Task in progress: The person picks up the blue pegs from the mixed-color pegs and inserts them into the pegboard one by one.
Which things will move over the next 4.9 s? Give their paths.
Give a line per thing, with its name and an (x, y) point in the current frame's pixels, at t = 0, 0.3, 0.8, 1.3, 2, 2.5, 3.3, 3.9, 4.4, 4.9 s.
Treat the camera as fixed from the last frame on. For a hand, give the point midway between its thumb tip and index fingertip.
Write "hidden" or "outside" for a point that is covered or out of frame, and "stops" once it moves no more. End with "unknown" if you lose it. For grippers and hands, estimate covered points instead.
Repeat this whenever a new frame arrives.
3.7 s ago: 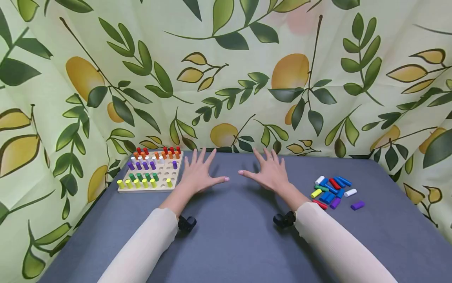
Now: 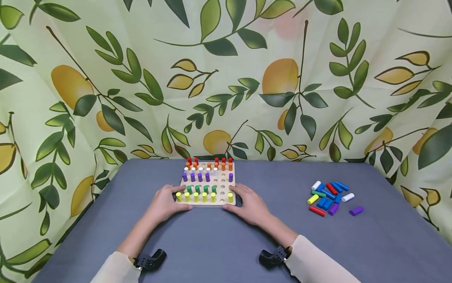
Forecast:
wooden pegboard with colored pegs: (207, 184) (229, 182) (252, 180) stops
blue peg: (342, 186) (342, 186) (342, 186) (342, 186) (342, 186) (342, 186) (343, 181) (323, 170) (285, 162) (280, 175)
left hand: (190, 198) (211, 197) (235, 192) stops
right hand: (229, 197) (250, 195) (272, 192) (286, 179) (335, 177) (346, 183) (346, 180) (325, 171) (288, 162) (282, 171)

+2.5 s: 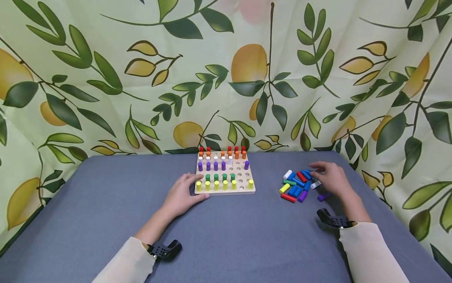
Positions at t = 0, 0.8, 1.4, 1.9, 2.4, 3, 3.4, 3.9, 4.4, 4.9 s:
blue peg: (309, 173) (312, 168) (292, 159) (256, 153) (251, 166) (247, 170) stops
right hand: (314, 170) (315, 168) (295, 160) (260, 153) (255, 162) (250, 167) (250, 169) (249, 170) (273, 158) (301, 161)

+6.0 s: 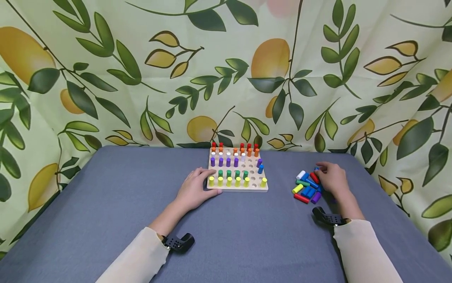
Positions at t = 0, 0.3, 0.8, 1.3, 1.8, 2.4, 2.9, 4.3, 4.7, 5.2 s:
blue peg: (319, 169) (314, 165) (305, 161) (293, 155) (267, 157) (256, 158) (254, 162) (252, 169) stops
right hand: (321, 167) (318, 163) (309, 155) (296, 150) (269, 153) (258, 152) (256, 157) (255, 165) (253, 168) (257, 167)

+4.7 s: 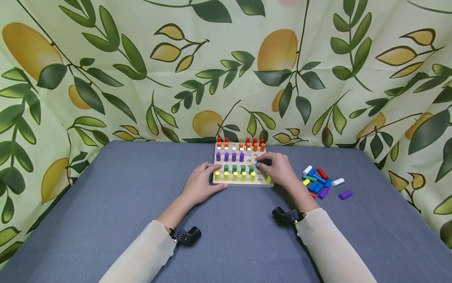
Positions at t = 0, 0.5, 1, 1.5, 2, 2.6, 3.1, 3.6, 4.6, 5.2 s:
blue peg: (319, 178) (319, 178) (319, 178) (319, 178) (319, 178) (319, 178) (316, 175) (316, 174) (309, 166) (300, 157)
right hand: (259, 163) (263, 162) (284, 154) (303, 163) (317, 172) (319, 177) (317, 176) (317, 173) (311, 167) (301, 158)

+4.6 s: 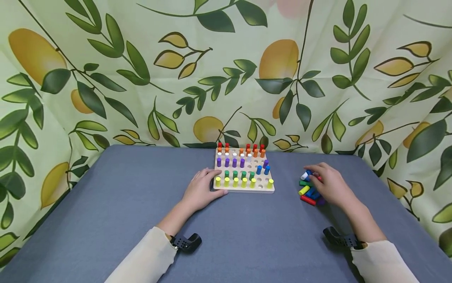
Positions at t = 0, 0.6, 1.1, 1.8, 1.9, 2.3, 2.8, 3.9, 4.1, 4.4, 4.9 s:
blue peg: (309, 173) (301, 164) (282, 148) (256, 148) (256, 151) (257, 154) (253, 161) (250, 167) stops
right hand: (311, 174) (302, 165) (283, 145) (257, 145) (257, 148) (258, 152) (254, 160) (252, 164) stops

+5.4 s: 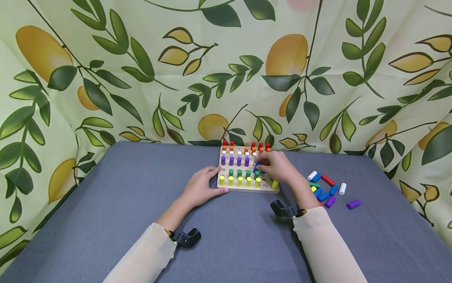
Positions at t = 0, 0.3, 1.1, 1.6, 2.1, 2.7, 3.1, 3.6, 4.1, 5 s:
right hand: (258, 167) (257, 167) (258, 169) (279, 165) (309, 171) (324, 175) (321, 179) (319, 180) (319, 175) (323, 172)

